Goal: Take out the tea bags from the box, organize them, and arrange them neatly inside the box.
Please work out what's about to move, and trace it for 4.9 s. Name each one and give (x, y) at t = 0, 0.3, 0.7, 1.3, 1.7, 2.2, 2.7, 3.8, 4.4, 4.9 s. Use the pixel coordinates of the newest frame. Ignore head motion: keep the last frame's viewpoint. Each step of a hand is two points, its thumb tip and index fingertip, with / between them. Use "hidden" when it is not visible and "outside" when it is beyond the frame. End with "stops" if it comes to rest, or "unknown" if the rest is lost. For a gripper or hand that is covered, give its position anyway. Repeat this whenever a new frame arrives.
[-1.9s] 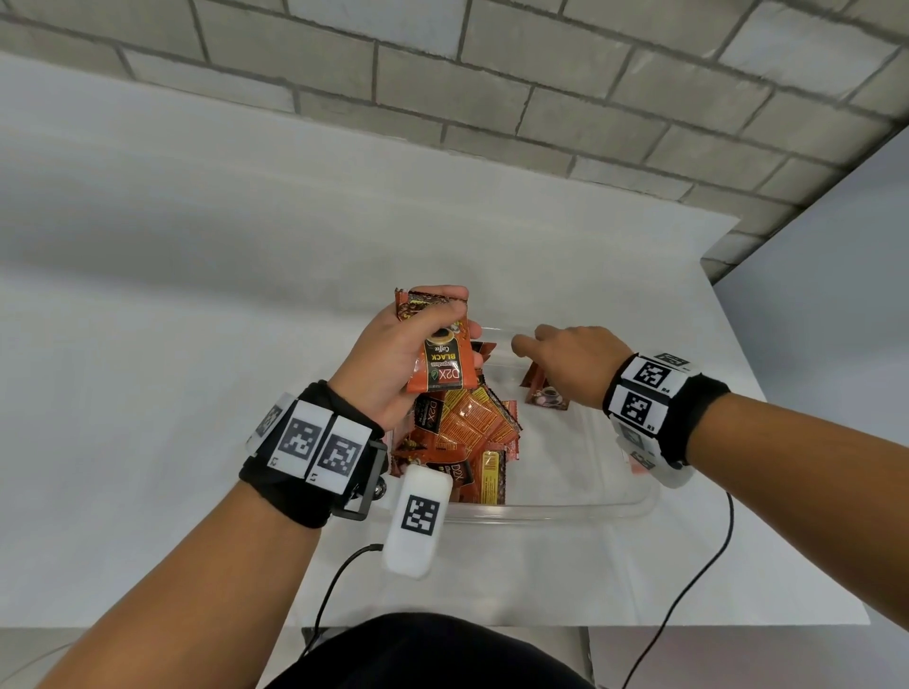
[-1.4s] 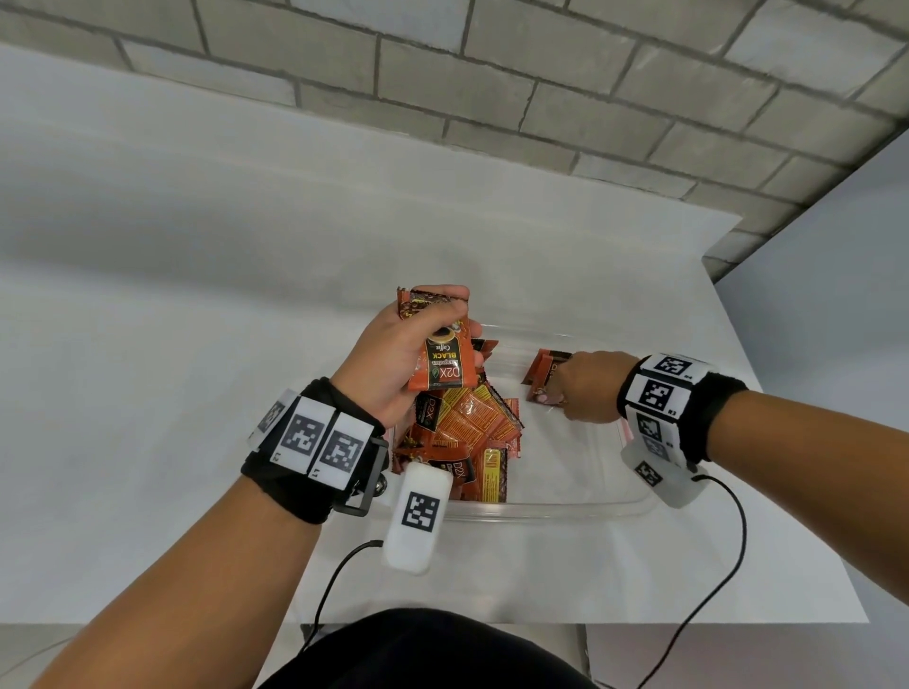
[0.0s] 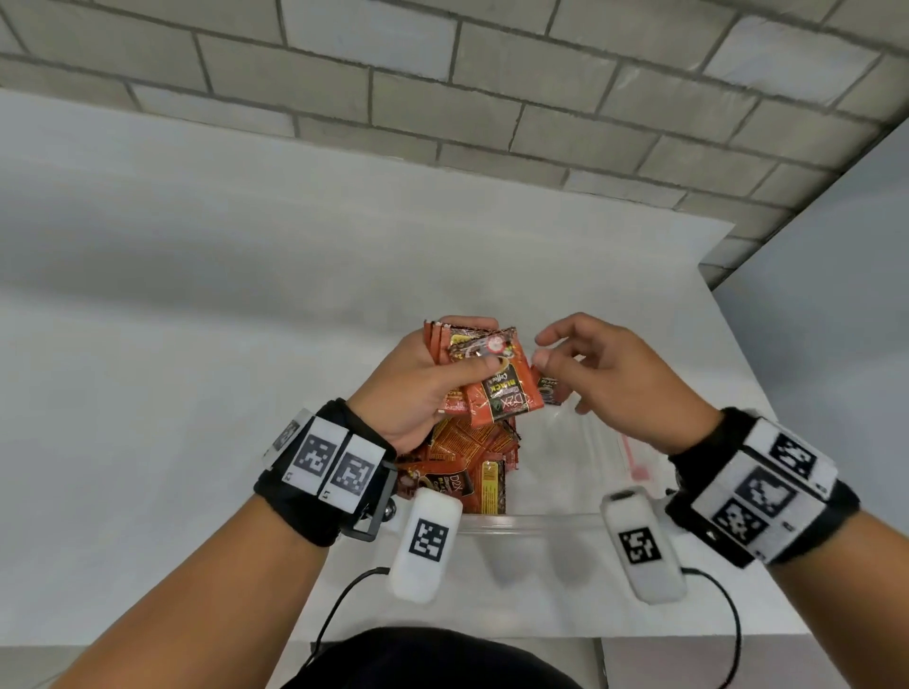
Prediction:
orange and black sachet: (500, 378) (536, 365) (539, 372) (546, 382) (543, 385) (542, 385) (544, 385) (575, 377) hidden hidden
orange and black sachet: hidden (483, 364) (490, 354) (451, 351) (439, 351) (439, 354) (442, 357) (526, 350) (563, 375) (542, 387)
orange and black sachet: hidden hidden hidden hidden hidden hidden hidden (472, 343) (472, 349) (398, 350)
left hand: (498, 363)/(499, 327) (524, 362)/(530, 333) (519, 367)/(527, 320) (476, 317)/(479, 298) (464, 321)/(470, 303) (465, 323)/(471, 305) (465, 324)/(471, 305) (522, 346)/(532, 323) (508, 327)/(509, 316) (412, 305)/(429, 301)
right hand: (529, 352)/(532, 344) (556, 368)/(550, 353) (559, 367)/(556, 354) (566, 365)/(562, 364) (568, 377)/(559, 378) (561, 376)/(557, 372) (568, 369)/(566, 366) (532, 405)/(543, 382) (581, 354)/(576, 348) (569, 388)/(565, 388)

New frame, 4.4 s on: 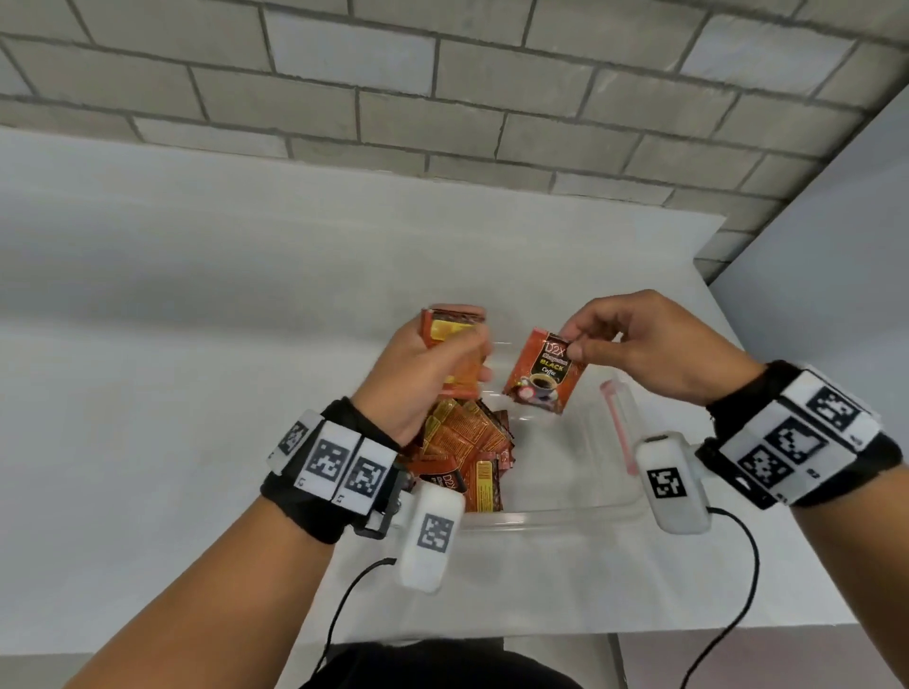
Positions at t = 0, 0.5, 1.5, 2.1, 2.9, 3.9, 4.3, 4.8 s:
orange and black sachet: (545, 371) (534, 386) (543, 388) (543, 388) hidden hidden hidden hidden
orange and black sachet: (456, 349) (382, 354) (405, 354) (511, 359) (532, 375) (535, 388) stops
orange and black sachet: hidden hidden hidden (457, 366) (446, 363) (411, 363) stops
left hand: (489, 327)/(491, 316) (395, 309)/(413, 305) (401, 333)/(427, 318) (504, 346)/(509, 347) (489, 355)/(486, 338) (444, 343)/(439, 324) (440, 348)/(435, 332) (440, 350)/(438, 333)
right hand: (565, 350)/(559, 344) (561, 386)/(557, 387) (567, 364)/(566, 357) (530, 348)/(538, 346) (545, 361)/(542, 351) (565, 376)/(564, 379) (570, 369)/(567, 377) (565, 376)/(567, 377)

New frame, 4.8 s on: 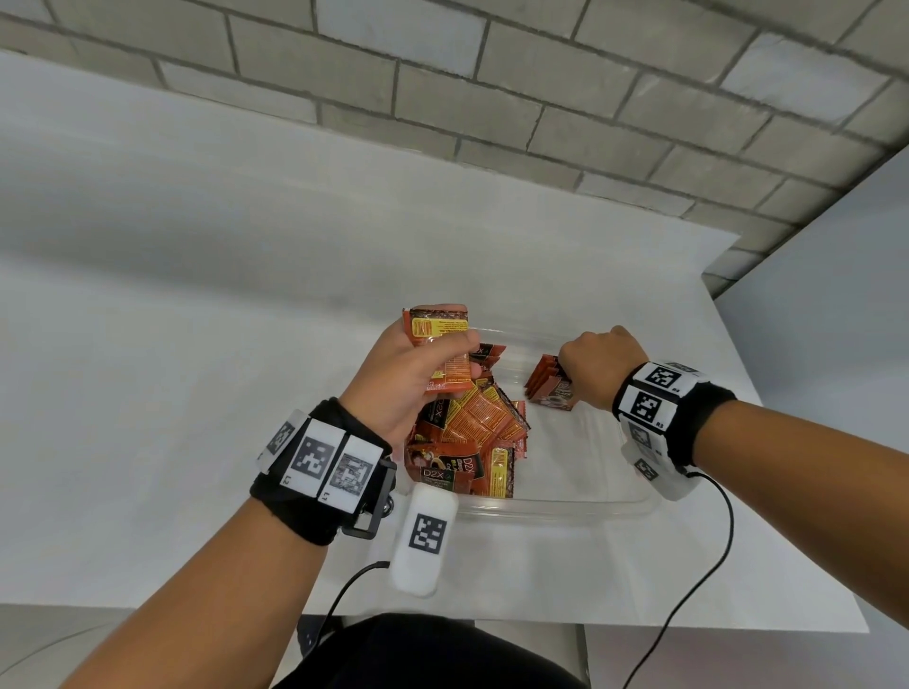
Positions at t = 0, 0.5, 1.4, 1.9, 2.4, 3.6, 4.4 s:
orange and black sachet: (551, 384) (566, 395) (566, 395) hidden hidden hidden hidden
orange and black sachet: (442, 348) (474, 355) (611, 358) (589, 388) (567, 383) (575, 386) (574, 378)
left hand: (481, 333)/(475, 317) (471, 336)/(486, 325) (583, 356)/(591, 342) (586, 315)/(559, 350) (563, 316)/(533, 358) (564, 334)/(539, 365) (566, 332)/(545, 368)
right hand: (581, 374)/(586, 374) (544, 351)/(553, 344) (609, 339)/(603, 300) (604, 397)/(605, 397) (578, 394)/(575, 388) (577, 384)/(582, 362) (603, 391)/(589, 387)

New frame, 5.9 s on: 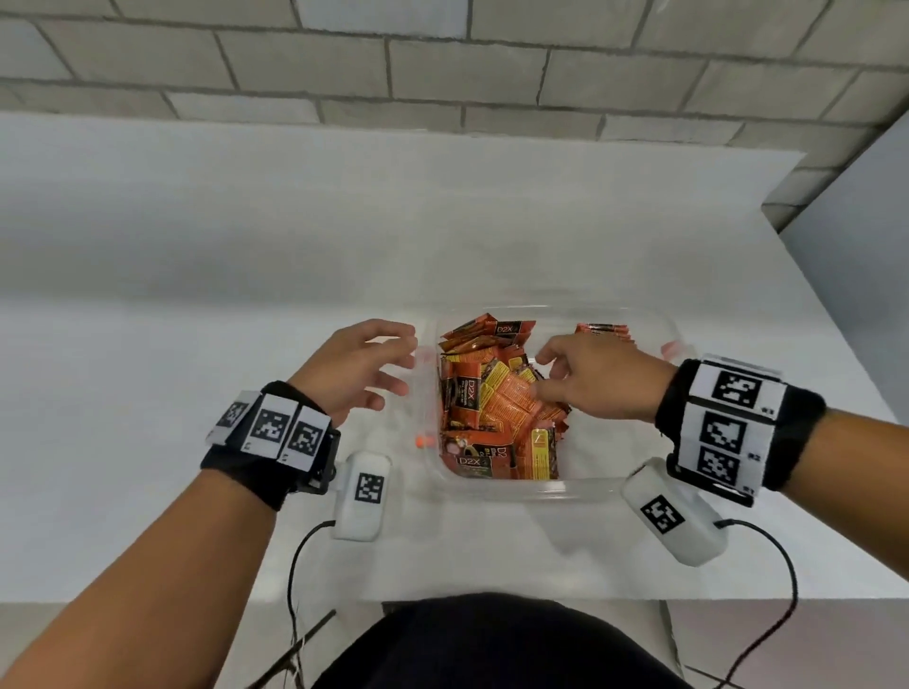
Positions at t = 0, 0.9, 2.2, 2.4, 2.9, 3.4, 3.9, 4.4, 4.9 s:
bunch of orange sachets: (508, 401) (500, 396) (562, 324) (558, 314) (554, 320) (539, 310) stops
left hand: (417, 339)/(416, 335) (423, 362)/(421, 347) (440, 254)/(441, 242) (561, 281)/(567, 286) (548, 316)/(579, 310) (540, 302)/(558, 297) (536, 302)/(548, 287) (533, 309)/(532, 276) (540, 311)/(541, 265)
right hand: (525, 385)/(534, 355) (485, 423)/(494, 375) (568, 326)/(548, 286) (568, 319)/(545, 276) (559, 323)/(554, 240) (556, 323)/(566, 244) (581, 269)/(597, 275) (585, 292)/(588, 256) (548, 315)/(549, 285)

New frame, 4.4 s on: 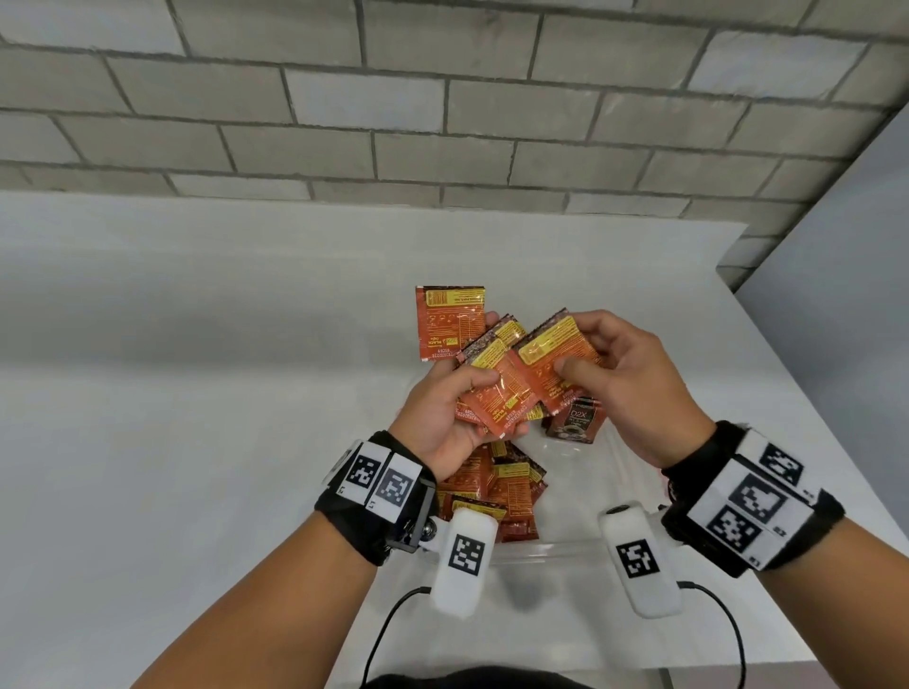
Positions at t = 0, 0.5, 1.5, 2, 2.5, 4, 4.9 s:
bunch of orange sachets: (508, 369) (504, 373) (516, 374) (518, 380) (533, 381) (540, 375) (544, 373)
left hand: (502, 377)/(501, 346) (509, 378)/(509, 335) (516, 389)/(511, 337) (517, 392)/(523, 346) (514, 398)/(534, 357) (484, 366)/(501, 335) (516, 359)/(510, 360)
right hand: (549, 360)/(549, 329) (516, 383)/(515, 355) (544, 364)/(545, 340) (550, 377)/(546, 353) (576, 369)/(568, 342) (570, 371)/(556, 351) (568, 370)/(546, 346)

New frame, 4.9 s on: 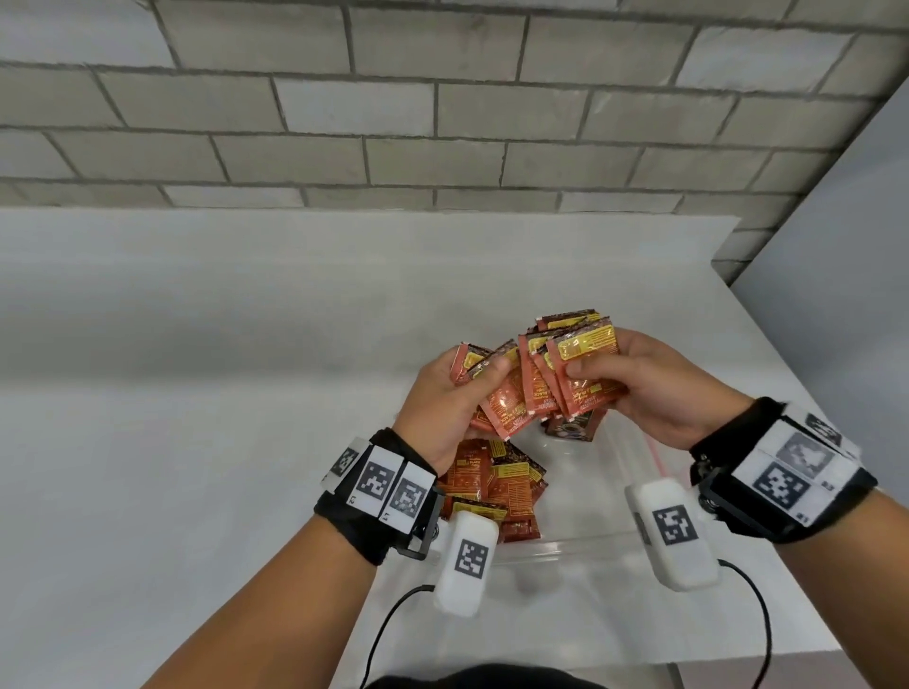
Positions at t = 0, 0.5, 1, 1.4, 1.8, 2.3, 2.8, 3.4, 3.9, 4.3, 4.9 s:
bunch of orange sachets: (540, 372) (548, 367) (530, 393) (534, 423) (544, 410) (527, 408) (520, 414) (499, 405) (467, 399) (455, 400) (457, 402)
orange and black sachet: hidden hidden hidden hidden hidden hidden (549, 396) (534, 397) (573, 387) (575, 414) (570, 415)
left hand: (511, 360)/(506, 361) (531, 364)/(524, 346) (558, 392)/(573, 364) (550, 403)/(561, 398) (562, 381)/(589, 373) (552, 418)/(563, 387) (535, 404)/(560, 380) (518, 417)/(544, 381) (475, 392)/(487, 350) (460, 391)/(473, 352) (464, 390)/(477, 355)
right hand: (563, 369)/(541, 346) (556, 373)/(535, 347) (521, 377)/(497, 354) (513, 499)/(509, 323) (517, 475)/(520, 316) (506, 467)/(499, 321) (546, 390)/(540, 343) (548, 399)/(538, 361) (599, 378)/(590, 378) (599, 413)/(593, 420) (597, 406)/(595, 414)

